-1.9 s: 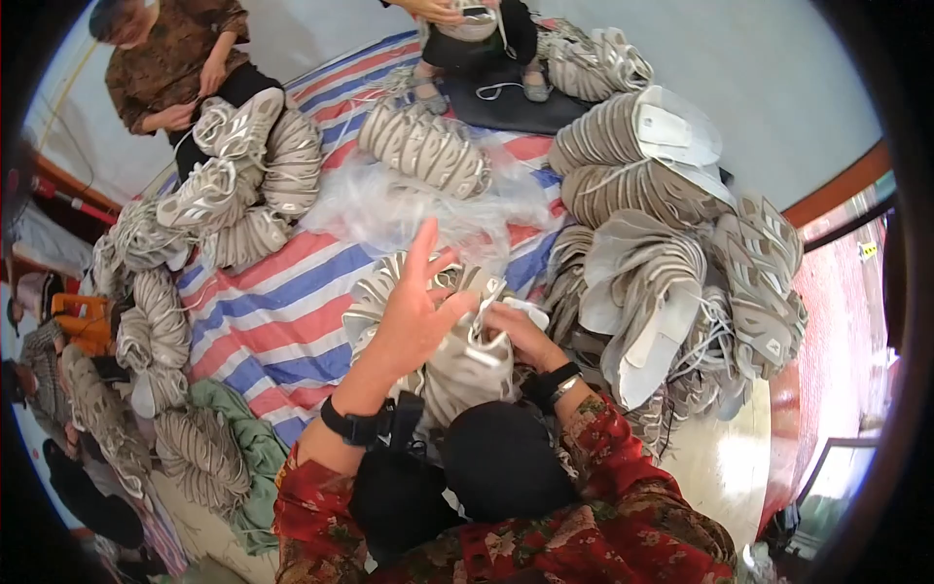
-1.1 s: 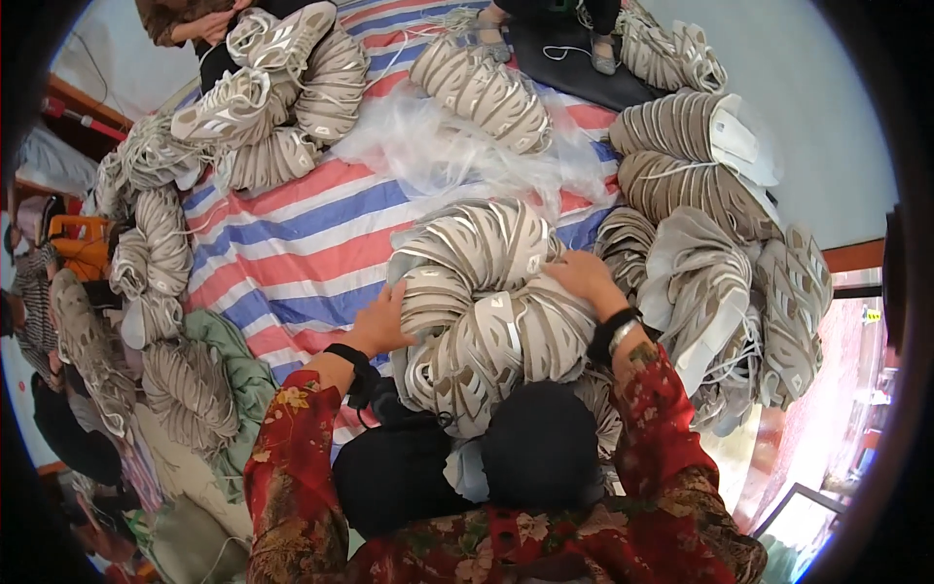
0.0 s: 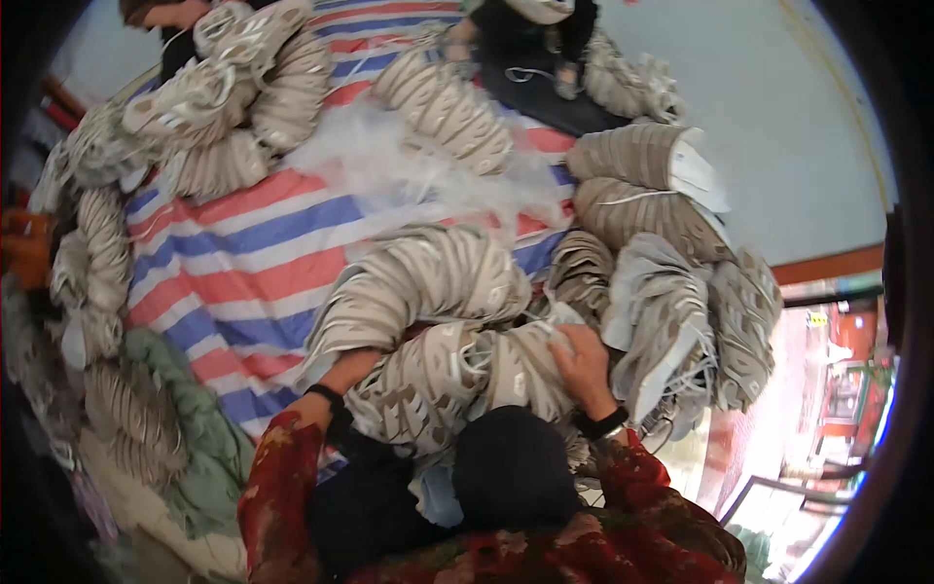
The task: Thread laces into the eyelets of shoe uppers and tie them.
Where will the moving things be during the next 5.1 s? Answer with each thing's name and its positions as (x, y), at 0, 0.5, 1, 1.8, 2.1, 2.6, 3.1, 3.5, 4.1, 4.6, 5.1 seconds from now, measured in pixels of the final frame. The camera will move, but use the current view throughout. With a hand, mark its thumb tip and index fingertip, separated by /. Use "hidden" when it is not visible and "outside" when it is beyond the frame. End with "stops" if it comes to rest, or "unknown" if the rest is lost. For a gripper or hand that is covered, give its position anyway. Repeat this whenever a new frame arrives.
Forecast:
long curved bundle of beige shoe uppers: (423, 277) (419, 275) (403, 285) stops
shorter bundle of beige shoe uppers: (474, 372) (474, 375) (494, 354) (454, 371) (464, 376) (470, 364) (489, 352) (501, 327) stops
white and beige Reebok shoe upper: hidden hidden hidden hidden (380, 398) (378, 395) (320, 387) outside outside (245, 510) (334, 479)
white bundle tie string: hidden hidden hidden hidden hidden hidden hidden outside outside (718, 301) (690, 325)
left hand: (374, 348)/(369, 335) (378, 352)/(379, 328) (415, 351)/(404, 331) (354, 395)/(363, 360) (369, 387)/(367, 363) (376, 374)/(378, 354) (323, 384)/(333, 333) unknown
right hand: (556, 345)/(562, 329) (557, 333)/(558, 330) (550, 295)/(556, 291) (521, 265)/(507, 239) (430, 387)/(417, 374) (429, 397)/(412, 381) (452, 383)/(442, 376) (538, 371)/(526, 365) outside (834, 262)/(829, 264) (718, 343)/(717, 338)

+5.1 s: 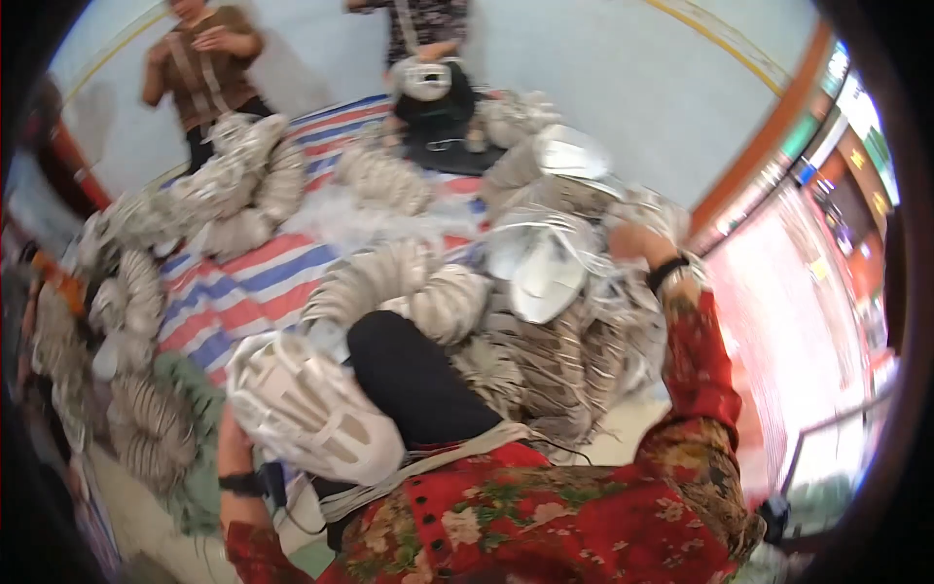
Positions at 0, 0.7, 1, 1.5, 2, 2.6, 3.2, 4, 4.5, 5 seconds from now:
white and beige Reebok shoe upper: (311, 409) (315, 419) (344, 405) (345, 400) (344, 404) (354, 405) (356, 402) (331, 382) stops
white bundle tie string: (576, 245) (546, 234) stops
flat beige shoelace: hidden hidden hidden hidden hidden hidden hidden (411, 463) (415, 395) (435, 415)
left hand: (232, 411)/(248, 399) (284, 396)/(247, 353) (326, 391)/(288, 343) (341, 409)/(284, 365) (315, 394)/(273, 351) (333, 398)/(302, 359) (349, 400)/(305, 356) (388, 442)/(385, 428) (368, 460)/(378, 463) (396, 407)/(397, 404)
right hand: (617, 255)/(617, 253) (300, 367)/(319, 355) (355, 359)/(365, 342) (357, 350)/(343, 324) (327, 365)/(319, 337) (335, 374)/(325, 341) (327, 351)/(311, 333) (430, 459)/(429, 454) (476, 314)/(502, 334) (407, 385)/(393, 365)

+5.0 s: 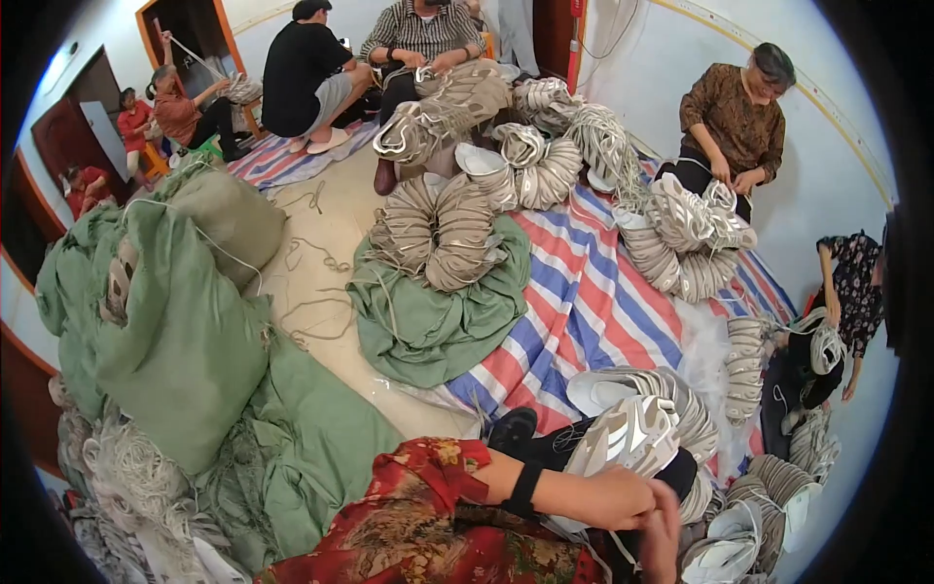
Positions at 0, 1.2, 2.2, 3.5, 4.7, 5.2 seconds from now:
white and beige Reebok shoe upper: (625, 445) (614, 467) (609, 469) (610, 465) (611, 455) (611, 455)
flat beige shoelace: (625, 547) (613, 469) (570, 489) (567, 472) (598, 472) (581, 460)
left hand: (639, 524)/(634, 519) (622, 471)/(658, 432) (607, 473)/(654, 445) (597, 475)/(621, 471) (388, 205)/(399, 213) (156, 158)/(153, 141)
right hand: (641, 513)/(644, 489) (669, 473)/(656, 476) (622, 497)/(625, 497) (609, 495)/(610, 492) (758, 574)/(756, 569) unknown

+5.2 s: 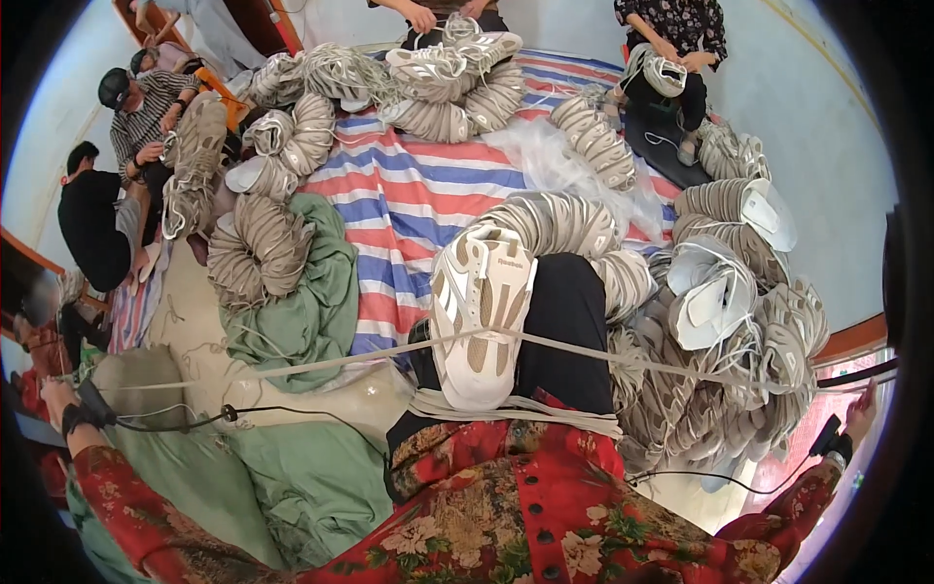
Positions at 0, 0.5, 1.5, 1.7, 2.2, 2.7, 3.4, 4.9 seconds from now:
white and beige Reebok shoe upper: (480, 314) (480, 314) (480, 314) (480, 314) (480, 314) (492, 323) (495, 316) (509, 328)
flat beige shoelace: (482, 331) (491, 328) (521, 352) (551, 349) (534, 358) (480, 335) (516, 349) (523, 346)
right hand: (825, 423)/(840, 409) (752, 360)/(745, 346) (539, 356)/(541, 358) (553, 364)/(555, 363) (538, 359)/(536, 356) (537, 343)/(545, 334) (544, 364)/(545, 349) (631, 286)/(612, 305)

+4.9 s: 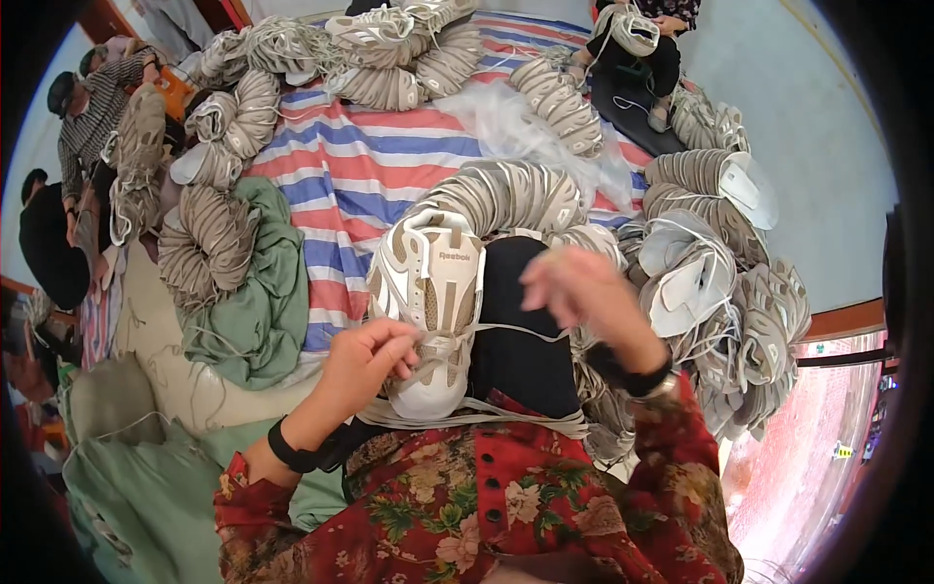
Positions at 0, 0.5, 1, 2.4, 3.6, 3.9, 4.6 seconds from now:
white and beige Reebok shoe upper: (433, 314) (431, 305) (420, 306) (434, 311) (440, 320) (444, 341) (444, 341)
flat beige shoelace: (460, 333) (460, 334) (463, 334) (502, 327) (442, 330) (511, 337) (458, 330)
left hand: (400, 334)/(409, 328) (417, 341)/(407, 349) (415, 334)/(408, 340) (392, 330)/(392, 303) (383, 329)/(387, 320) (463, 239)/(468, 221) (440, 221)/(441, 229)
right hand: (552, 260)/(535, 282) (518, 301)/(504, 319) (602, 299)/(605, 291) (404, 340)/(406, 330) (448, 218)/(451, 213) (518, 193)/(515, 197) (453, 199)/(419, 194)

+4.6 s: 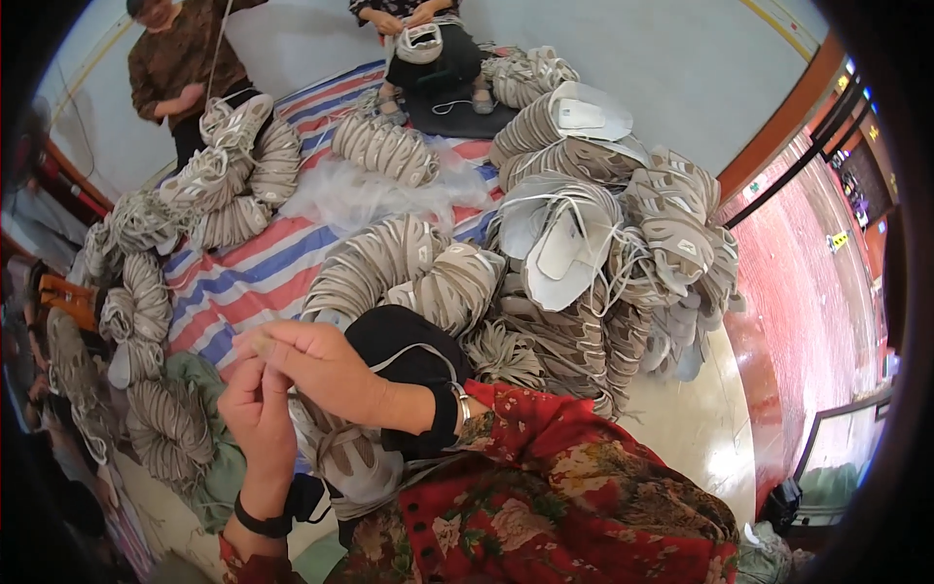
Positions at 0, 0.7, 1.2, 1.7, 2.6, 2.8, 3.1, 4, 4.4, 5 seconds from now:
white and beige Reebok shoe upper: (343, 445) (345, 433) (339, 413) (331, 431) (331, 413) stops
flat beige shoelace: (333, 435) (345, 423) (398, 383) (365, 349) (359, 409) (361, 420) (353, 425) (353, 424) (363, 414) (363, 413)
left hand: (273, 363)/(282, 365) (306, 400)/(288, 360) (333, 402)/(332, 387) (331, 387)/(361, 391) (356, 449)/(333, 437) (349, 442)/(329, 440) (312, 452)/(309, 453) (312, 444)/(297, 432) (347, 437)/(326, 412) (367, 445)/(353, 440)
right hand: (260, 350)/(245, 354) (293, 311)/(286, 326) outside unknown

